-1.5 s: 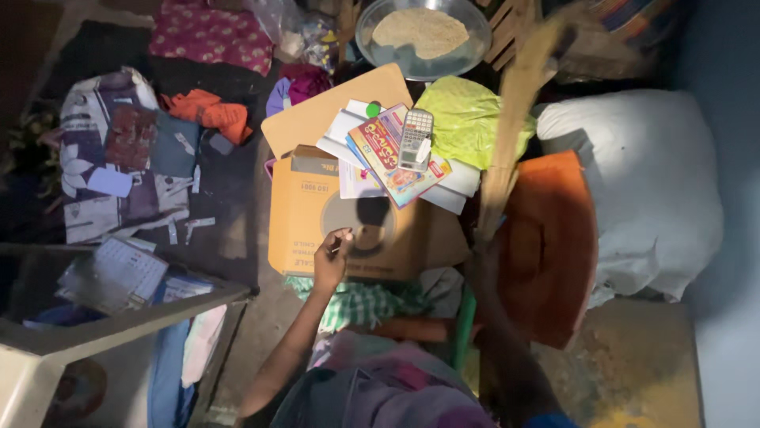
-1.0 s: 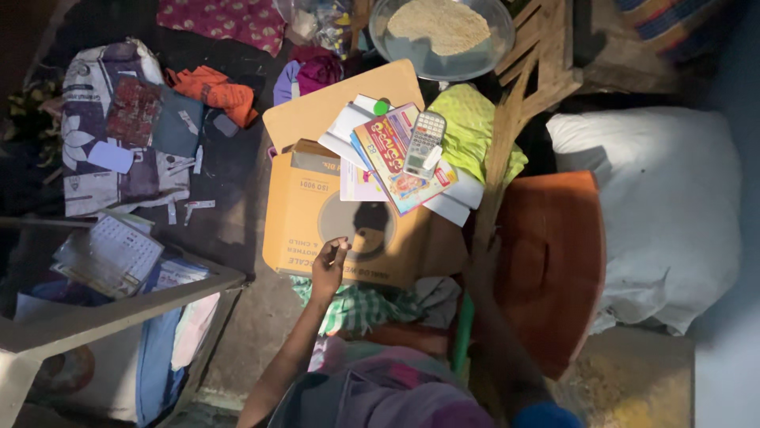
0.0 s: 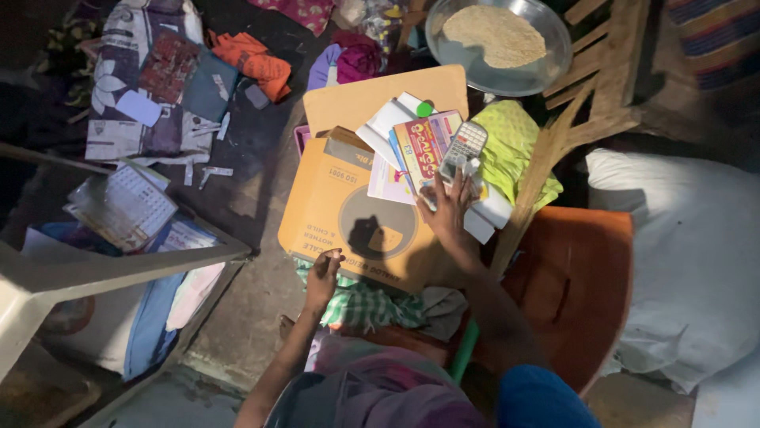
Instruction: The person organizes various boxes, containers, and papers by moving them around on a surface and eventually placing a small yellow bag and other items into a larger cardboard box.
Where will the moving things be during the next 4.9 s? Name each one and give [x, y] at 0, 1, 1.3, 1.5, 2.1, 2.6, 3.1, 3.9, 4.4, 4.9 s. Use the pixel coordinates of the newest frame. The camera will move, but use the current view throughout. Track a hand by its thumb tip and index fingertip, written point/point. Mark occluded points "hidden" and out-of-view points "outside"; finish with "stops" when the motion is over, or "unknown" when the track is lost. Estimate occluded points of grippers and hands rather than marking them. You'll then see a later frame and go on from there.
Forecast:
straw broom with green handle: [518, 224] [518, 224] [518, 224] [518, 224] [518, 224] [523, 247] [237, 235] [271, 171] [547, 145] [348, 166]
orange weighing scale box: [362, 216] [361, 218] [336, 226] [293, 241] [233, 226] [244, 198] [165, 133] [47, 123] [139, 125] [219, 190]
colourful booklet: [430, 152] [422, 140] [423, 144] [426, 144] [404, 248] stops
left hand: [336, 255]/[339, 252] [313, 243]/[322, 237] [281, 259]/[288, 250] [228, 285]/[231, 272] [174, 297]/[185, 281] [187, 266]/[200, 253] [104, 208]/[82, 209] outside [171, 259]/[192, 246] [169, 275]/[191, 258]
right hand: [418, 201]/[436, 172] [414, 201]/[432, 169] [418, 203]/[430, 172] [415, 205]/[429, 173] [409, 227]/[427, 189] [460, 303]/[489, 276] [330, 321]/[330, 294] [355, 281]/[354, 261] [497, 244]/[528, 215] [407, 251]/[409, 225]

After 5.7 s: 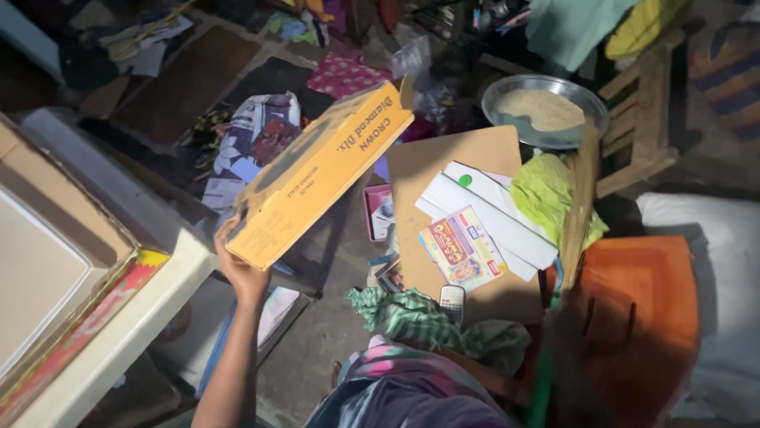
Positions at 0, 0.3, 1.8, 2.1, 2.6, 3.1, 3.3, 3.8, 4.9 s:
straw broom with green handle: [575, 238] [579, 213] stops
orange weighing scale box: [321, 172] [336, 184] [4, 288] outside outside outside outside hidden hidden
grey calculator: [451, 303] [451, 303] [451, 303] [451, 303] [451, 303] [451, 303] [451, 303] [451, 303] [456, 269]
left hand: [270, 236]/[238, 221] [284, 251]/[252, 236] outside outside [18, 415]/outside [14, 411]/outside outside [306, 276]/[300, 267] [420, 298]/[415, 289]
right hand: [559, 300]/[588, 283] [487, 247]/[508, 215] [212, 253]/[191, 224] [121, 267]/[82, 250] [135, 301]/[87, 276] [128, 312]/[90, 256] [80, 306]/[53, 260] [373, 267]/[373, 256] [445, 268]/[467, 252]

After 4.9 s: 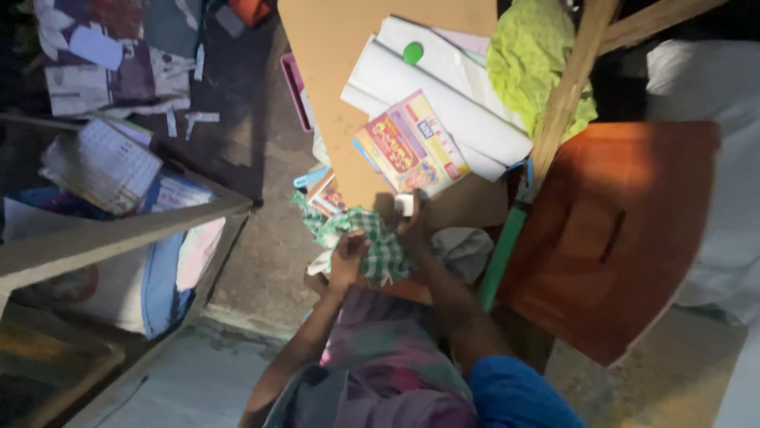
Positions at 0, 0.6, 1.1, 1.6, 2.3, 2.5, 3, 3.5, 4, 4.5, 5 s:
grey calculator: [405, 206] [413, 166] [329, 173] [320, 196] [317, 213] [314, 218] [315, 243] [307, 253] [290, 262] [297, 258] [288, 262]
small green cap: [412, 52] [412, 52] [412, 52] [393, 93] hidden hidden hidden [361, 194] hidden hidden hidden
rolled white paper sheets: [445, 105] [445, 105] [445, 105] [445, 105] [410, 130] [411, 125] [398, 43] [289, 175] [265, 194] [270, 182] [275, 179]
folded white paper sheets: hidden hidden hidden hidden hidden hidden [370, 130] [370, 130] [395, 138] [401, 71] [440, 78]
left hand: [367, 244]/[361, 234] [382, 215]/[373, 202] [323, 203]/[318, 196] [284, 203]/[301, 191] [274, 212]/[309, 190] [273, 215]/[309, 194] [310, 205]/[322, 195] [306, 207]/[318, 210] [278, 215]/[290, 215] [286, 205]/[297, 211] [282, 213]/[291, 211]
right hand: [392, 205]/[415, 184] [424, 162]/[445, 145] [387, 125]/[387, 107] [390, 99]/[392, 91] [422, 176]/[434, 132] [419, 163]/[427, 124] [414, 119]/[426, 105] [343, 197]/[339, 180] [428, 144]/[434, 118] [452, 92]/[461, 85] [471, 65]/[476, 60]

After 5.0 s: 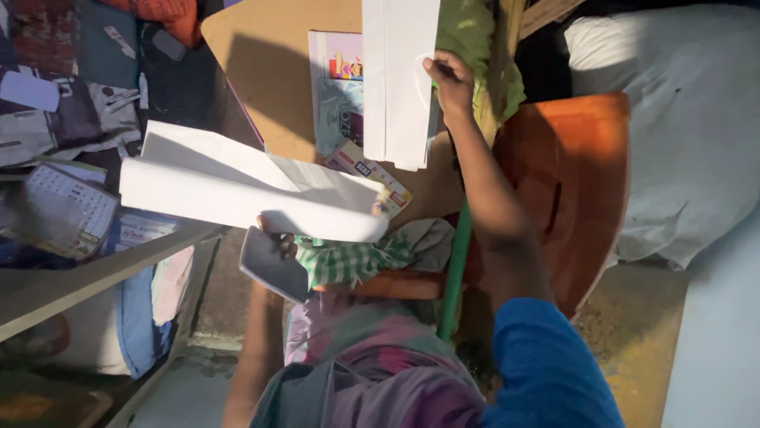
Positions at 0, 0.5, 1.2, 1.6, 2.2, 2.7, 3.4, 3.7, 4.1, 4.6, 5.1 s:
grey calculator: [273, 266] [282, 270] [296, 276] [296, 279] [305, 269] [305, 260] [297, 265] [298, 268] [332, 260] [341, 253] [292, 254]
small green cap: hidden [425, 82] hidden hidden hidden hidden hidden hidden hidden hidden [431, 157]
rolled white paper sheets: [252, 188] [229, 267] [322, 215] [315, 217] [324, 208] [322, 210] [298, 218] [293, 211] [374, 194] [396, 213] [314, 204]
folded white paper sheets: [399, 77] [378, 82] [308, 92] [313, 93] [312, 92] [371, 142] [271, 219] stops
yellow-green bag: [469, 48] [469, 48] [469, 48] [469, 48] [469, 48] [469, 48] [426, 34] [436, 63] [330, 139] [339, 194] [377, 195]
left hand: [261, 222]/[271, 219] [262, 256]/[276, 250] [327, 228]/[335, 232] [320, 226]/[332, 227] [318, 218]/[334, 225] [296, 217]/[311, 210] [287, 229]/[297, 218] [300, 241]/[296, 227] [328, 203]/[341, 193] [351, 205]/[354, 216] [308, 212]/[319, 208]
right hand: [426, 64]/[430, 58] [416, 53]/[419, 45] [353, 67]/[358, 59] [353, 74]/[357, 69] [358, 83]/[362, 77] [403, 149]/[405, 143] [428, 97]/[434, 87] [422, 30]/[427, 31] [413, 91]/[405, 96] [419, 136]/[409, 136] [428, 140]/[417, 143]

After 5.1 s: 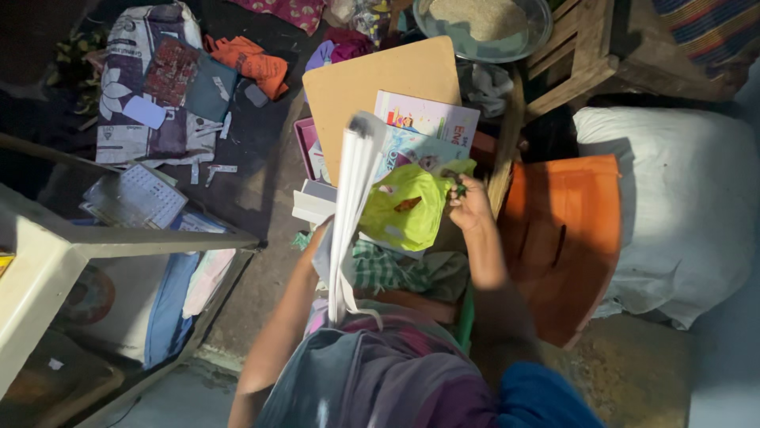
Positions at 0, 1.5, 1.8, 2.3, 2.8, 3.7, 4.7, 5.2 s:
grey calculator: [322, 256] [328, 257] [325, 256] [347, 226] [389, 227] [431, 179] [448, 232] [448, 232]
small green cap: [460, 188] hidden hidden hidden hidden [290, 208] hidden hidden
rolled white paper sheets: [350, 214] [359, 222] [360, 221] [327, 162] [308, 153] [427, 125] [420, 167] [420, 167]
yellow-green bag: [410, 204] [388, 219] [387, 223] [297, 187] [306, 214] [285, 181] [304, 203] [276, 272]
left hand: [343, 220]/[353, 219] [344, 223]/[351, 218] [344, 219]/[355, 216] [317, 195]/[330, 186] [315, 197]/[329, 199] [296, 223]/[288, 218] [341, 247]/[331, 224] [302, 245]/[290, 223]
right hand: [459, 173]/[449, 174] [387, 214]/[384, 205] [388, 212]/[383, 195] [379, 264]/[385, 246] [396, 237]/[400, 220] [428, 172]/[435, 163] [376, 208]/[374, 205] [381, 270]/[369, 243]

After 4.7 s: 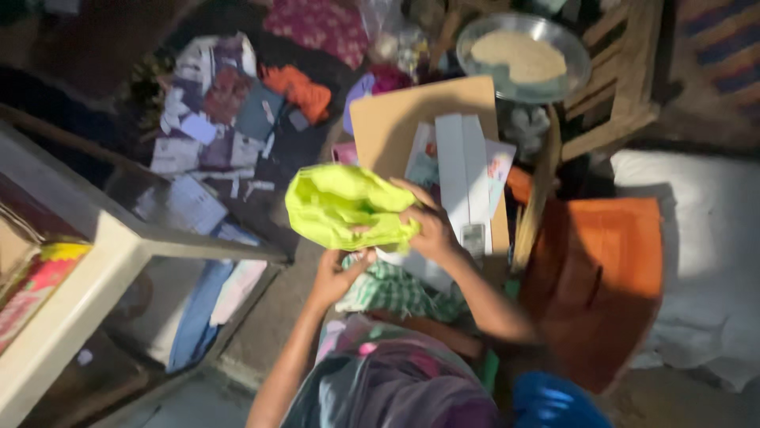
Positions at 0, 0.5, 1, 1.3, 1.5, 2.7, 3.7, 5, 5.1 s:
yellow-green bag: [350, 208] [337, 257] [328, 250] [318, 247] [321, 252] [327, 198] [243, 119] [245, 149] [248, 150]
left hand: [371, 257]/[364, 234] [331, 251]/[322, 229] [305, 225]/[299, 203] [271, 238]/[270, 200] [279, 247]/[276, 212] [278, 244]/[282, 237] [349, 337]/[303, 222] [196, 216]/[196, 208] [196, 217]/[192, 212]
right hand: [407, 223]/[406, 219] [407, 283]/[400, 255] [353, 329]/[363, 323] [375, 306]/[384, 293] [345, 308]/[346, 262] [302, 212]/[309, 207] [216, 69]/[206, 62] [220, 100]/[217, 75] [233, 72]/[246, 72]

